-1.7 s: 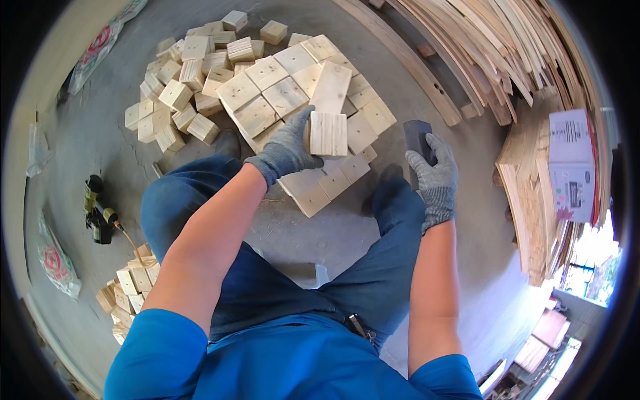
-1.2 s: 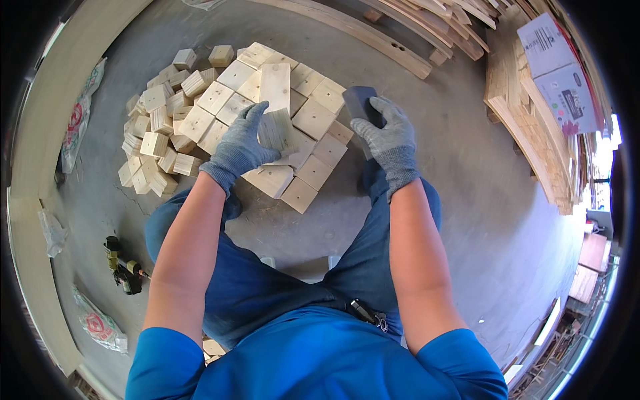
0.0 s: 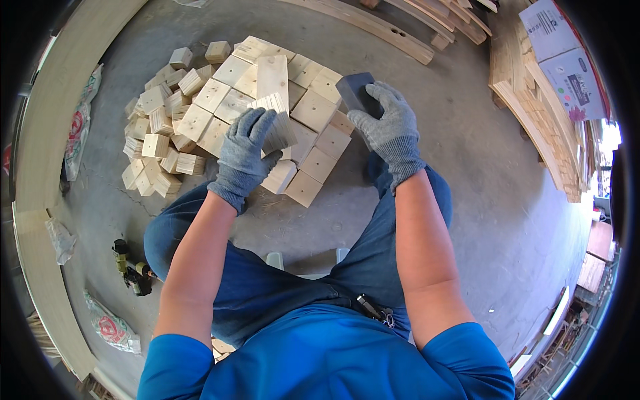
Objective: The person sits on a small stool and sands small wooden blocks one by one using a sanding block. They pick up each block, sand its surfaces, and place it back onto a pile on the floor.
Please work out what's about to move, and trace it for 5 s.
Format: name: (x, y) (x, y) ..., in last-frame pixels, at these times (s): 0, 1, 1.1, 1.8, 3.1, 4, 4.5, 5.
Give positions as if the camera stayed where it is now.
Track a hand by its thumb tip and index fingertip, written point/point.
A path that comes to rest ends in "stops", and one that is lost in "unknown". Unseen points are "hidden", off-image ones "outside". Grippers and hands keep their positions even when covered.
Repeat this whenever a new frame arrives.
dark sandpaper-wrapped sanding block: (358, 97) (353, 105) (352, 106) (311, 129) (287, 131) (280, 134) (273, 119) (269, 117)
small wooden block: (273, 123) (277, 136) (277, 136) (282, 127) (284, 125) (283, 123) (284, 128) (284, 129)
left hand: (273, 151)/(272, 112) (278, 170)/(252, 117) (279, 171)/(255, 117) (289, 155)/(264, 116) (294, 153)/(265, 116) stops
right hand: (353, 115)/(370, 89) (351, 124)/(364, 98) (350, 125)/(364, 98) (312, 153)/(314, 118) (290, 151)/(285, 120) (286, 154)/(280, 122) (277, 140)/(274, 109) (272, 139)/(266, 109)

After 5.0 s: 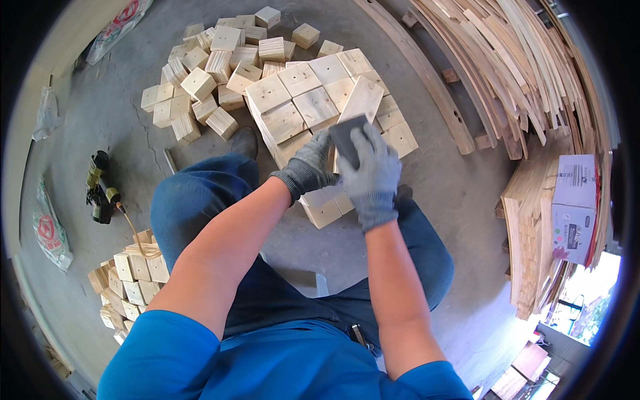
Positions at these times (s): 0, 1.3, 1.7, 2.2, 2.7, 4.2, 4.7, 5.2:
dark sandpaper-wrapped sanding block: (351, 139) (397, 125) (439, 188) (461, 207) (471, 221) (480, 242) (480, 241) (477, 235)
small wooden block: (345, 152) (348, 151) (344, 148) (375, 146) (444, 158) hidden hidden hidden
left hand: (343, 178)/(336, 129) (341, 177)/(338, 130) (339, 176)/(335, 129) (359, 173)/(371, 121) (434, 165)/(447, 140) (378, 176)/(378, 170) (379, 177)/(381, 168) (364, 234)/(371, 218)
right hand: (341, 159)/(354, 131) (389, 140)/(406, 119) (430, 195)/(449, 182) (456, 209)/(469, 200) (471, 228)/(475, 216) (491, 248)/(474, 240) (490, 248)/(475, 239) (483, 241)/(480, 226)

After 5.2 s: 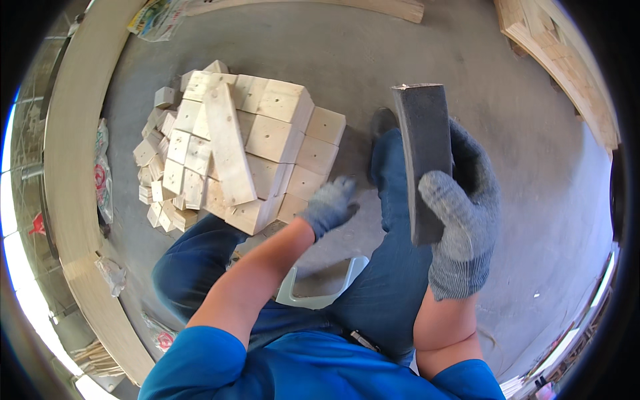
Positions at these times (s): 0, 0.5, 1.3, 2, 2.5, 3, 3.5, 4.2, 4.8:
dark sandpaper-wrapped sanding block: (425, 155) (395, 134) (306, 133) (312, 135) (312, 137) (311, 137) (316, 137) (314, 142) (310, 139)
left hand: (354, 205)/(353, 182) (310, 245)/(305, 222) (290, 253)/(289, 237) (246, 220)/(241, 202) (266, 243)/(263, 244) (278, 247)/(272, 246) (271, 253)/(267, 240) (276, 231)/(275, 214) (288, 252)/(283, 246)
right hand: (422, 172)/(439, 124) (384, 141)/(402, 105) (297, 141)/(313, 103) (298, 143)/(319, 102) (301, 148)/(322, 105) (300, 149)/(323, 104) (303, 149)/(325, 104) (301, 152)/(325, 109) (298, 151)/(315, 108)

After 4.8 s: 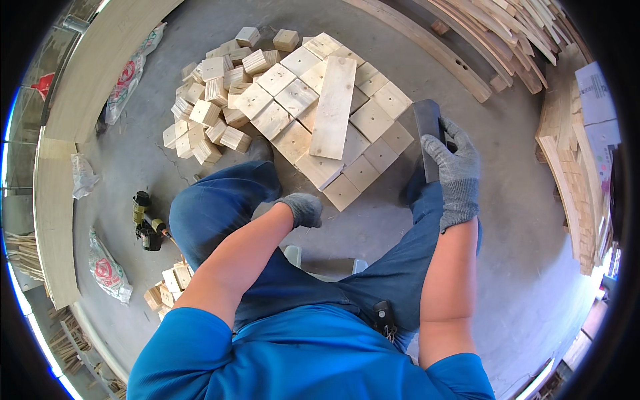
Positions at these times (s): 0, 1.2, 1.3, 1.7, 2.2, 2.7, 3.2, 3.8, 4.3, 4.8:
dark sandpaper-wrapped sanding block: (430, 137) (430, 147) (428, 146) (422, 145) (419, 147) (414, 144) (415, 144) (421, 139) (427, 132) (421, 127)
small wooden block: (236, 79) (236, 79) (236, 79) (236, 79) (236, 79) (244, 83) (218, 83) (305, 110) (338, 114) (344, 116)
left hand: (316, 225)/(310, 219) (265, 77)/(252, 84) (274, 85)/(259, 94) (267, 80)/(255, 90) (229, 118)/(224, 95) (230, 104)/(233, 88) (210, 112)/(200, 99) (285, 111)/(258, 109) (321, 122)/(285, 112) (331, 129)/(299, 93)
right hand: (424, 139)/(439, 121) (424, 155)/(440, 131) (421, 155)/(439, 129) (416, 155)/(433, 130) (414, 155)/(432, 132) (410, 161)/(426, 130) (408, 160)/(427, 130) (416, 149)/(434, 131) (422, 143)/(440, 126) (414, 140)/(433, 122)

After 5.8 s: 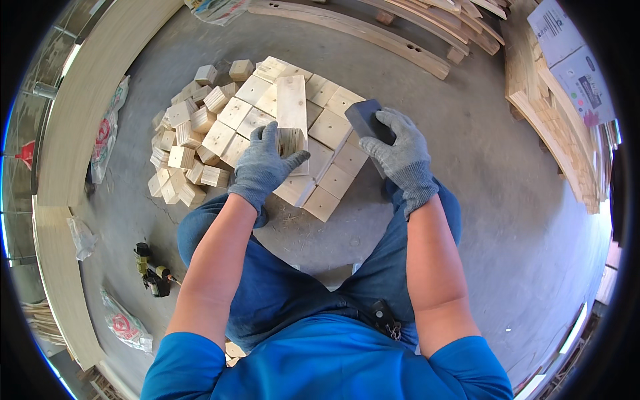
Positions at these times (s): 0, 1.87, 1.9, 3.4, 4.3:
dark sandpaper-wrapped sanding block: (368, 125) (292, 136) (293, 129) (310, 164) (300, 169)
small wooden block: (289, 145) (301, 149) (301, 149) (307, 143) (307, 140)
left hand: (305, 157)/(270, 123) (306, 175)/(284, 133) (307, 174)/(286, 133) (310, 173)/(288, 131) (312, 169)/(290, 130)
right hand: (364, 141)/(380, 116) (299, 157)/(293, 129) (298, 148)/(294, 120) (310, 185)/(306, 154) (302, 190)/(296, 162)

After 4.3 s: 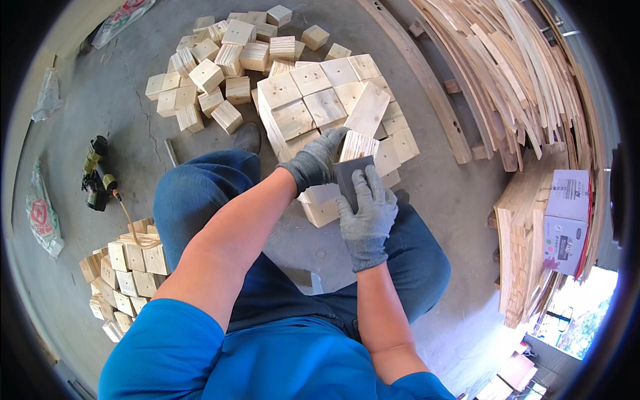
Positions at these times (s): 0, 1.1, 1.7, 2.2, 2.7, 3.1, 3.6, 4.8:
dark sandpaper-wrapped sanding block: (355, 180) (360, 137) (363, 176) (378, 117) (375, 183) (384, 122) (369, 179) (388, 198)
right hand: (343, 198)/(357, 172) (351, 154)/(366, 129) (349, 194)/(364, 167) (368, 129)/(384, 107) (358, 197)/(378, 172) (375, 136)/(390, 114) (355, 194)/(373, 168) (376, 216)/(393, 190)

